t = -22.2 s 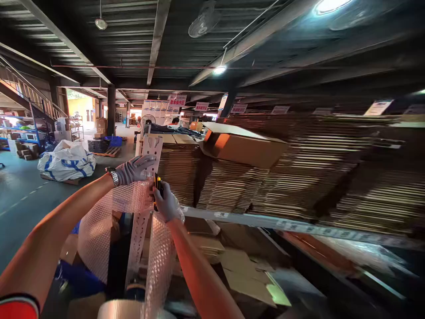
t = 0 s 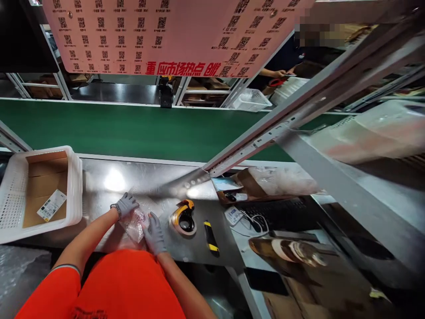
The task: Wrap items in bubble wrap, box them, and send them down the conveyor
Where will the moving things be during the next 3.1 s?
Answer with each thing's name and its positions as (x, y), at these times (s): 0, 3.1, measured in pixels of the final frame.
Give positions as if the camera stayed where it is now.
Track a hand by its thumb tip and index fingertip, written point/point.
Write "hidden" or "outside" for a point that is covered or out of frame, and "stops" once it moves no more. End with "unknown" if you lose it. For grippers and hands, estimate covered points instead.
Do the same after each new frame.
left hand: (131, 213)/(136, 209) (141, 225)/(142, 215)
right hand: (144, 225)/(145, 215) (145, 222)/(152, 225)

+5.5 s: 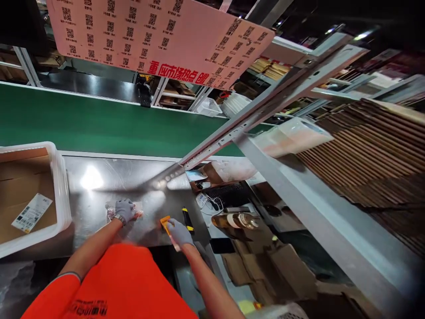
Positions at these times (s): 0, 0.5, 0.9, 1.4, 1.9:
yellow tape dispenser with tape roll: (170, 232) (164, 212) stops
bubble wrap bundle: hidden (128, 212) (127, 214) (124, 215) (116, 211)
right hand: (166, 222)/(165, 224) (137, 219)/(133, 201) (136, 218)/(131, 202) (136, 218)/(132, 205) (123, 225)/(119, 200)

